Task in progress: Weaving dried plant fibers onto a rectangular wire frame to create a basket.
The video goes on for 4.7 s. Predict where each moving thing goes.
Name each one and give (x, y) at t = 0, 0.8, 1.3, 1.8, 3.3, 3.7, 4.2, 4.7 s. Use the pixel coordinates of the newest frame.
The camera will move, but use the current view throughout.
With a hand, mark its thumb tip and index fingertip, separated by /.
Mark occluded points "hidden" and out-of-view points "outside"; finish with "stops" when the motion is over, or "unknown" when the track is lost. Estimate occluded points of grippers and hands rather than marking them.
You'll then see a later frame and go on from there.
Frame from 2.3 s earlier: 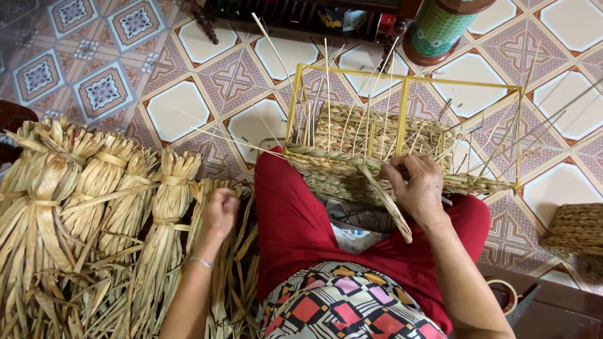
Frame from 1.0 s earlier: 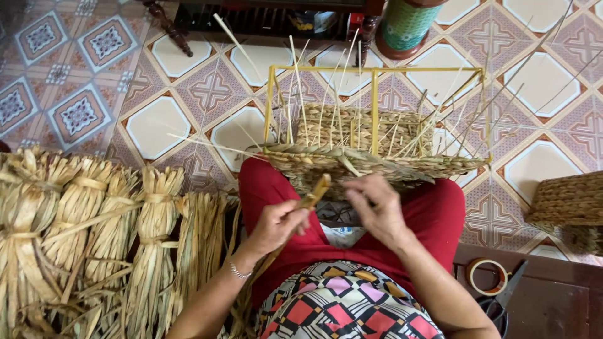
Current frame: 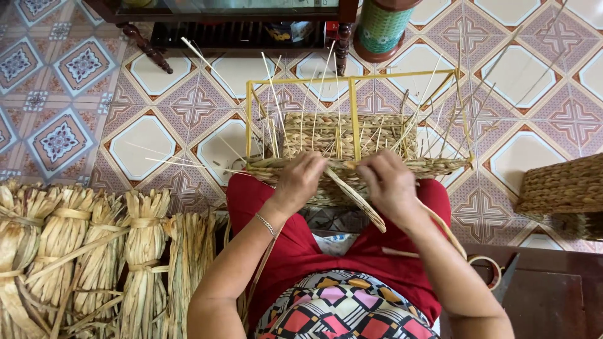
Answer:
long pale fiber strand: (438, 221) (439, 192) (454, 215) (394, 242) (482, 165) (440, 100) (391, 77) (338, 93)
left hand: (325, 165)/(322, 166) (329, 157)/(320, 126) (333, 164)/(340, 160) (342, 183)/(337, 170) (356, 186)/(357, 178) (346, 163)/(342, 149) (345, 165)/(343, 164) (348, 180)/(344, 154)
right hand: (361, 167)/(365, 166) (339, 187)/(349, 170) (370, 170)/(375, 166) (365, 160)/(367, 159) (383, 172)/(385, 166) (364, 169)/(363, 162) (358, 153)/(353, 141) (360, 155)/(356, 153)

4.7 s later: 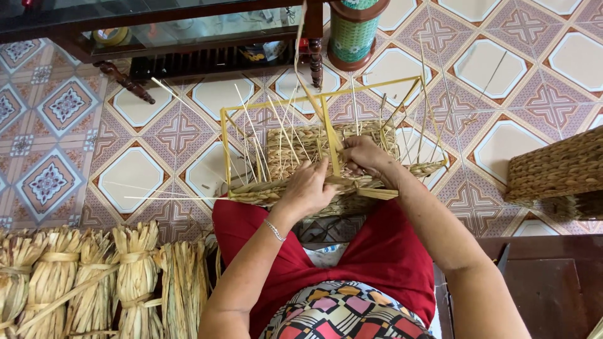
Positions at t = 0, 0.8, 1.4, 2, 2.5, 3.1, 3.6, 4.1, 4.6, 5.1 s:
long pale fiber strand: (313, 99) (353, 149) (434, 220) (432, 232) (312, 178) (378, 208) (364, 191) (401, 210) (372, 182) (373, 177)
left hand: (331, 183)/(326, 158) (323, 179)/(330, 172) (333, 181)/(347, 166) (354, 183)/(345, 179) (337, 164)/(336, 152) (356, 177)/(352, 176) (352, 165)/(347, 163) (348, 170)/(358, 163) (354, 176)/(361, 169) (374, 189)/(362, 176)
right hand: (342, 158)/(338, 156) (358, 175)/(351, 178) (427, 203)/(408, 202) (388, 198)/(384, 195) (359, 180)/(360, 166) (365, 172)/(379, 161) (369, 186)/(378, 192) (377, 198)/(374, 181) (388, 194)/(377, 177) (381, 178)/(388, 175)

